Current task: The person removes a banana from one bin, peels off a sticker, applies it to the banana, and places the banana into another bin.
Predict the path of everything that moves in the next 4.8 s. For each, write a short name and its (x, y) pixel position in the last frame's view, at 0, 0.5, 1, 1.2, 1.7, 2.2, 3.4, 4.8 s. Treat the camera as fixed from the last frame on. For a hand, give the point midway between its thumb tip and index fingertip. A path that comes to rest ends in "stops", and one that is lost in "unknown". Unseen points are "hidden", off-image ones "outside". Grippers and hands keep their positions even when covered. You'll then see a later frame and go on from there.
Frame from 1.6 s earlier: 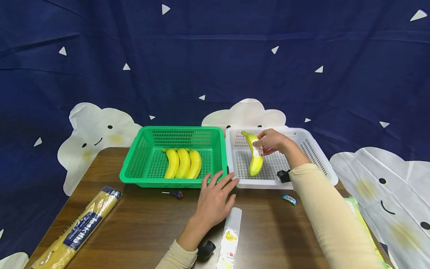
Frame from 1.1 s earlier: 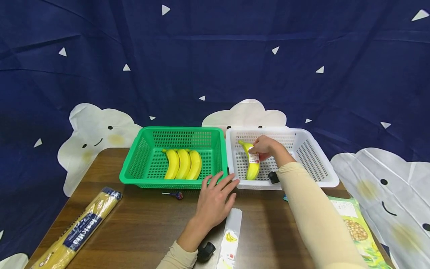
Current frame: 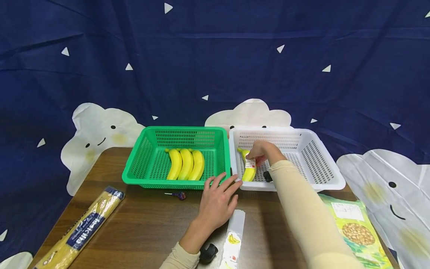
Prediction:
right hand: (255, 158) (254, 157) (254, 153) (252, 143) (235, 135) (232, 148) (234, 158) (233, 160)

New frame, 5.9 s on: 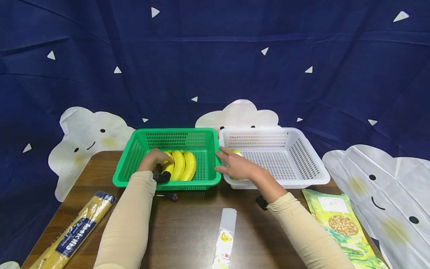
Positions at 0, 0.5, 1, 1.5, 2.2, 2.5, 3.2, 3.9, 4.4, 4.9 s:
yellow banana: (169, 164) (167, 158) (170, 151) (171, 155) (183, 173) (188, 193) (203, 225) (199, 230) stops
left hand: (179, 159) (178, 151) (180, 138) (182, 140) (192, 157) (198, 175) (212, 210) (208, 213) (207, 210) (208, 208)

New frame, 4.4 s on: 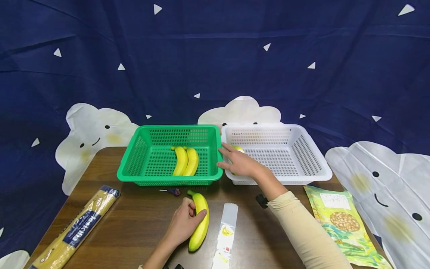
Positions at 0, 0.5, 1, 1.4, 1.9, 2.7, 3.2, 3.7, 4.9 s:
white sticker backing strip: (226, 235) (226, 235) (226, 235) (226, 235) (226, 235) (226, 243) (240, 243) (229, 242) (223, 243)
white sticker with a banana picture: (226, 231) (226, 231) (226, 231) (226, 231) (226, 231) (226, 225) (230, 226) (232, 218) (206, 213)
left hand: (209, 206) (211, 204) (211, 204) (212, 203) (210, 206) (229, 217) (230, 220) (228, 220) (211, 207)

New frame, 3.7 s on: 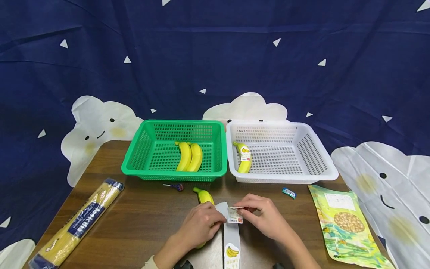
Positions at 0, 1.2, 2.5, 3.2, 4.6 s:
white sticker with a banana picture: (235, 215) (209, 209) stops
left hand: (231, 218) (214, 203) (215, 205) (214, 207) (215, 210)
right hand: (244, 207) (224, 198) (220, 207) (220, 211) (221, 211)

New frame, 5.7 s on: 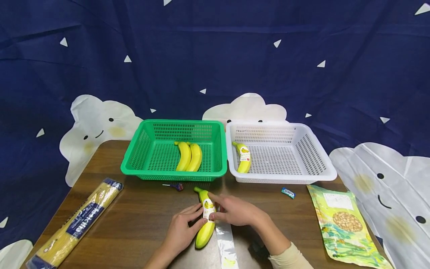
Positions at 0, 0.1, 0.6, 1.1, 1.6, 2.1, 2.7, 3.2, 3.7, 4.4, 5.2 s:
yellow banana: (208, 217) (208, 218) (209, 218) (209, 218) (209, 219) (209, 219) (214, 220) (219, 220) (239, 222) (271, 193) (274, 159)
white sticker with a banana picture: (209, 209) (209, 210) (209, 211) (209, 212) (209, 213) (209, 212) (214, 213) (219, 214) (239, 216) (271, 186) (274, 154)
left hand: (214, 210) (214, 210) (213, 210) (212, 207) (219, 177) (234, 163) (233, 165) (233, 165) (236, 167) stops
right hand: (217, 202) (216, 199) (214, 194) (214, 195) (214, 195) (215, 196) (218, 196) (221, 197) (236, 197) (269, 170) (274, 143)

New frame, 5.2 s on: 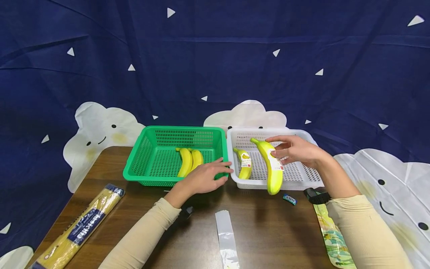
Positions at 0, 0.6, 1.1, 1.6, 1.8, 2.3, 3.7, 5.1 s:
yellow banana: (274, 164) (269, 151) (266, 154) (262, 159) (261, 161) (257, 164) stops
white sticker with a banana picture: (275, 159) (270, 147) (266, 151) (262, 156) (261, 158) (258, 162) stops
right hand: (275, 148) (272, 138) (268, 142) (264, 147) (263, 149) (262, 153) (260, 151) (249, 143)

